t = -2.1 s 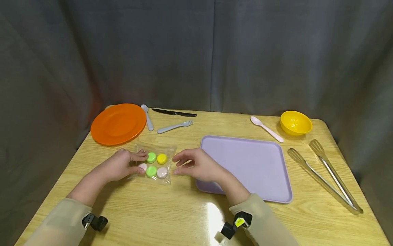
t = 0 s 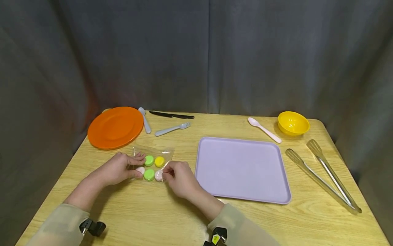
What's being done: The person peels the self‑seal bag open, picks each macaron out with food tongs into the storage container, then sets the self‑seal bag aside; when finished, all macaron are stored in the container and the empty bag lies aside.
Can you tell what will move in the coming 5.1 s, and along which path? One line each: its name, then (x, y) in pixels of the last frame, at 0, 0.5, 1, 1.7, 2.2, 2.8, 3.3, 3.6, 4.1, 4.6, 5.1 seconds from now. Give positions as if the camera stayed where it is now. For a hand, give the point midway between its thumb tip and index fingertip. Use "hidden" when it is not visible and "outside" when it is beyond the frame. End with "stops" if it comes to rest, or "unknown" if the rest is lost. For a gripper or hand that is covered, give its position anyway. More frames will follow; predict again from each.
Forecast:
left hand: (149, 166) (149, 165) (149, 165) (149, 166) (149, 165) (149, 164) (147, 160) (147, 161) (146, 158) stops
right hand: (167, 172) (172, 167) (178, 161) (182, 157) (179, 152) (181, 158) (176, 167) (179, 164) (176, 166) (177, 166) (183, 164)

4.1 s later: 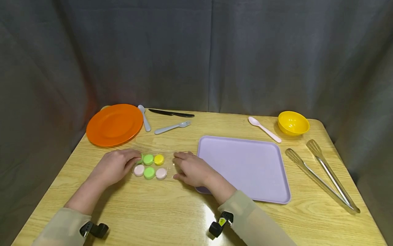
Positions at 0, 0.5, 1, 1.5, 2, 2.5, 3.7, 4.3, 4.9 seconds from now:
metal food tongs: (323, 176) (323, 176) (323, 176) (323, 176) (323, 176) (323, 176) (320, 170) (287, 161) (238, 160)
right hand: (176, 165) (176, 165) (183, 163) (211, 156) (256, 154) (305, 157) (314, 171) (285, 166) (241, 164)

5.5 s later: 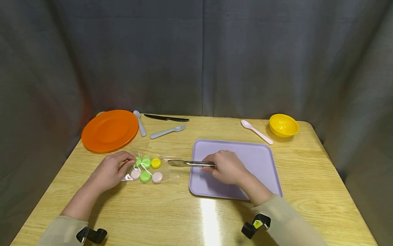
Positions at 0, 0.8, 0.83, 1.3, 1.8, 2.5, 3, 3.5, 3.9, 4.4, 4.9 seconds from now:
metal food tongs: (198, 164) (182, 161) (182, 161) (181, 163) (191, 162) (233, 152) (240, 155) (211, 165) (194, 167) (184, 170) (182, 175)
yellow macaron: (156, 163) (156, 163) (156, 163) (158, 162) (166, 162) (207, 146) (215, 151) stops
right hand: (203, 165) (187, 162) (187, 162) (189, 166) (196, 165) (236, 158) (240, 160) (214, 167) (197, 169) (190, 171) (189, 175)

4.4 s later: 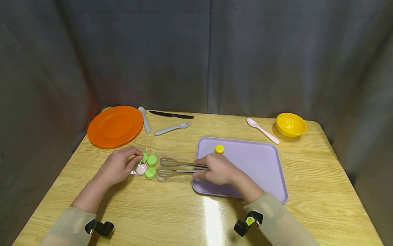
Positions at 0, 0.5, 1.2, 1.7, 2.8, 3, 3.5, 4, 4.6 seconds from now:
metal food tongs: (188, 168) (186, 173) (213, 158) (247, 153) (262, 158) (257, 156) (225, 165) (203, 164) (185, 161)
pink macaron: (161, 176) (161, 176) (186, 156) (219, 145) (236, 152) stops
right hand: (193, 169) (193, 173) (217, 161) (248, 159) (261, 160) (255, 161) (229, 166) (207, 166) (191, 164)

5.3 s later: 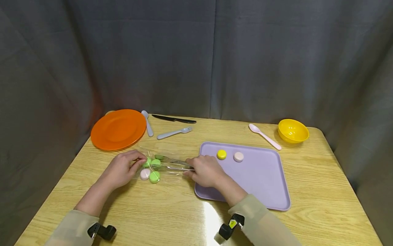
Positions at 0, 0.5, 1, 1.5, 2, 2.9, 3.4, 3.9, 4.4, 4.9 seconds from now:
metal food tongs: (182, 165) (188, 166) (213, 165) (253, 161) (279, 166) (275, 166) (244, 170) (214, 171) (194, 171) (184, 171)
green macaron: (156, 164) (162, 165) (186, 160) (225, 150) (253, 153) (255, 158) stops
right hand: (189, 170) (194, 169) (217, 166) (253, 167) (278, 167) (272, 167) (244, 172) (219, 176) (199, 172) (189, 169)

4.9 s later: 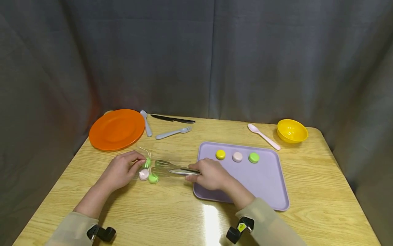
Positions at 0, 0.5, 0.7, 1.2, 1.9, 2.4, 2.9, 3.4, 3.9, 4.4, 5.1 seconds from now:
metal food tongs: (182, 171) (177, 176) (175, 177) (177, 175) (210, 166) (237, 167) (250, 175) (243, 172) (211, 171) (188, 166) (174, 165)
green macaron: (154, 178) (151, 181) (149, 181) (151, 178) (183, 164) (207, 161) (219, 168) stops
right hand: (188, 169) (185, 173) (184, 176) (187, 177) (217, 170) (241, 172) (252, 179) (246, 178) (217, 174) (193, 167) (183, 169)

